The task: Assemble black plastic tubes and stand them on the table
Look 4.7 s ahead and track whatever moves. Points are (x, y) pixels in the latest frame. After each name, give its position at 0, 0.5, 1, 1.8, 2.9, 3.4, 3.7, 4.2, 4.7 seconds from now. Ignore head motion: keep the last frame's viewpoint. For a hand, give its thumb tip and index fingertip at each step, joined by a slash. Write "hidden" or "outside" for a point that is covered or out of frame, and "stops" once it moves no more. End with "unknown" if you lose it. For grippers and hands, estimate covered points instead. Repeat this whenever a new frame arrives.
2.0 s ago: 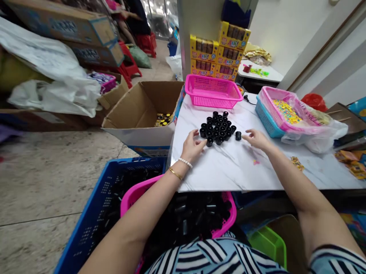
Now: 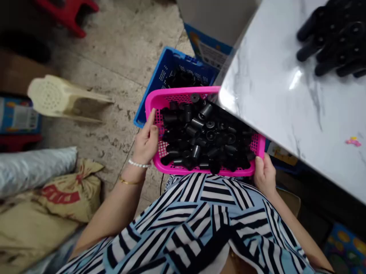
pink basket of black tubes: (206, 132) (208, 142) (208, 137) stops
black plastic tube: hidden hidden hidden (185, 163) (173, 150) (174, 147) (179, 152) (187, 153) (188, 153)
black plastic tube: hidden hidden hidden hidden hidden (199, 124) (191, 140) (188, 150) (191, 150)
right hand: (258, 158)/(254, 153) (251, 179)/(259, 165) (234, 175)/(224, 168) (215, 153)/(210, 150) (192, 129)/(185, 120) (196, 125)/(192, 119) (191, 147)/(188, 133) (191, 153)/(183, 140) (193, 156)/(188, 142)

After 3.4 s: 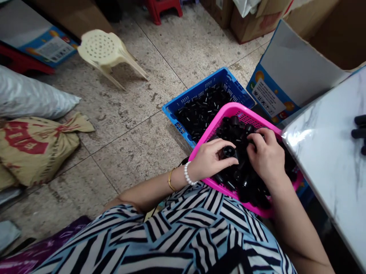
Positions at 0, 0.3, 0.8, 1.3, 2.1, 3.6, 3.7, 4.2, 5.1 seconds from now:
black plastic tube: (228, 154) (232, 160) (237, 165) (237, 165) (236, 163) (221, 146) (213, 141) (213, 140) (212, 139)
black plastic tube: (252, 143) (254, 156) (253, 164) (250, 165) (256, 162) hidden hidden hidden hidden
left hand: (238, 163)/(235, 150) (244, 172)/(242, 155) (246, 174)/(244, 164) (245, 175)/(243, 162) (245, 174)/(242, 162) (231, 147)/(233, 146) (226, 140)/(227, 141) (227, 134)/(226, 128) (224, 137)/(228, 129)
right hand: (249, 142)/(246, 136) (250, 162)/(255, 149) (253, 168)/(255, 154) (248, 171)/(250, 157) (254, 167)/(260, 156) (244, 135)/(242, 131) (244, 139)/(243, 132) (246, 138)/(243, 122) (246, 135)/(242, 133)

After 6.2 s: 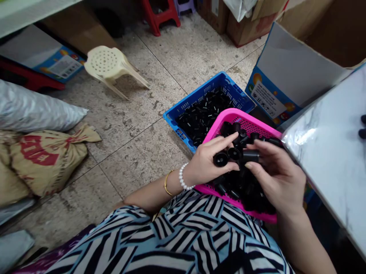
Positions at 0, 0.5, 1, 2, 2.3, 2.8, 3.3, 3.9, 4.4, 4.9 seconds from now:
black plastic tube: (220, 159) (229, 171) (227, 169) (215, 158) (200, 151) (204, 148) (203, 149) (218, 174) (199, 164) (201, 159)
black plastic tube: (234, 154) (235, 158) (235, 161) (226, 151) (210, 142) (214, 141) (213, 142) (228, 171) (208, 161) (209, 156)
black plastic tube: (250, 156) (245, 162) (246, 166) hidden hidden hidden hidden hidden hidden hidden
black plastic tube: hidden hidden hidden hidden hidden hidden hidden (239, 170) (216, 160) (216, 153)
left hand: (240, 167)/(243, 137) (238, 168)/(248, 153) (238, 169)/(247, 147) (234, 160)/(235, 146) (221, 152)/(218, 136) (222, 149)/(222, 134) (222, 151)/(221, 136) (238, 185)/(238, 158) (224, 179)/(222, 155) (224, 168)/(221, 150)
right hand: (250, 164)/(259, 141) (245, 170)/(248, 152) (246, 172)/(250, 154) (244, 136)/(245, 135) (238, 137)/(241, 131) (248, 140)/(241, 133) (245, 141)/(241, 138) (242, 178)/(246, 158) (246, 157)/(239, 147) (237, 147)/(242, 147)

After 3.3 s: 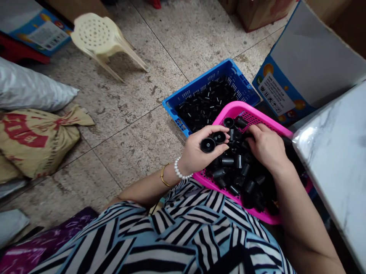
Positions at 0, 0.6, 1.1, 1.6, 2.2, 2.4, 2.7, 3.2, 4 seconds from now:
black plastic tube: (208, 145) (223, 173) (204, 161) (206, 155) (216, 161) (216, 161) (218, 163) (228, 172) (240, 172)
black plastic tube: (218, 138) (234, 170) (213, 158) (214, 152) (224, 159) (224, 159) (227, 161) (236, 169) hidden
black plastic tube: hidden (246, 170) (223, 159) (222, 150) (232, 158) (232, 158) (236, 159) (244, 169) hidden
black plastic tube: hidden hidden hidden hidden hidden hidden (257, 155) (270, 166) (258, 174)
left hand: (228, 148)/(228, 132) (244, 186)/(246, 157) (230, 179)/(230, 153) (230, 166)/(227, 147) (237, 172)/(236, 152) (236, 173)/(236, 153) (239, 177)/(240, 155) (247, 184)/(249, 164) (252, 177)/(256, 168)
right hand: (249, 138)/(246, 134) (247, 178)/(255, 158) (250, 155)/(243, 144) (241, 143)/(246, 143) (239, 135)/(241, 138) (236, 136)/(236, 139) (244, 154)/(255, 157) (266, 171)/(275, 154) (250, 180)/(257, 158)

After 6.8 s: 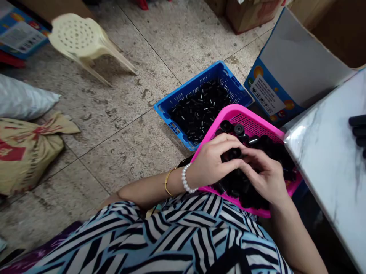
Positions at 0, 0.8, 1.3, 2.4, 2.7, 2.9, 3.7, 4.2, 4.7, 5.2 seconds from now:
black plastic tube: (231, 155) (233, 169) (237, 178) (236, 181) (230, 180) (217, 173) (208, 167) (189, 156) (187, 156) (196, 137)
black plastic tube: hidden (266, 160) (255, 176) (244, 179) (239, 175) (236, 173) (224, 162) (202, 147) (196, 145) (205, 129)
left hand: (244, 162)/(246, 147) (245, 183)/(243, 167) (241, 184)/(242, 180) (248, 189)/(243, 181) (245, 187)/(239, 185) (237, 183)/(229, 178) (232, 174)/(231, 158) (213, 157)/(210, 143) (207, 151)/(202, 138) (216, 134)/(211, 124)
right hand: (243, 163)/(244, 150) (266, 164)/(267, 143) (255, 183)/(264, 175) (246, 189)/(245, 170) (258, 160)/(248, 151) (242, 138)/(241, 129) (222, 137)/(221, 131) (251, 150)/(250, 139) (245, 152)/(239, 141) (251, 138)/(249, 128)

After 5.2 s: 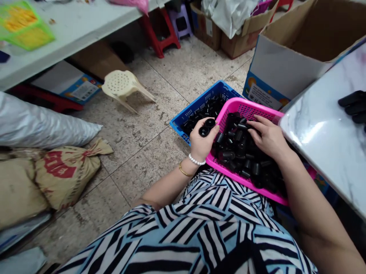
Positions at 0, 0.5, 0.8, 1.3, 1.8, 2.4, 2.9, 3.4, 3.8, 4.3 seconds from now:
black plastic tube: (204, 131) (216, 138) (213, 150) (224, 159) (218, 159) (213, 160) (210, 167) (204, 162) (203, 160) (208, 163)
black plastic tube: (210, 124) (223, 131) (221, 141) (231, 154) (228, 155) (225, 158) (223, 165) (215, 159) (215, 157) (219, 159)
black plastic tube: hidden hidden hidden (240, 150) (237, 154) (237, 142) (227, 148) (216, 142) (215, 141) (219, 144)
black plastic tube: hidden hidden hidden hidden hidden hidden hidden (234, 130) (252, 131) hidden
left hand: (219, 126)/(214, 120) (229, 136)/(226, 128) (230, 147)/(225, 131) (236, 158)/(239, 146) (238, 165)/(234, 148) (232, 170)/(232, 156) (227, 174)/(230, 160) (224, 167)/(223, 152) (223, 164)/(223, 150) (226, 165)/(228, 152)
right hand: (250, 129)/(247, 122) (253, 142)/(248, 138) (227, 138)/(228, 139) (243, 158)/(246, 143) (240, 164)/(235, 150) (240, 149)/(243, 139) (234, 154)/(229, 144) (230, 129)/(233, 128) (257, 136)/(256, 121) (225, 132)/(228, 135)

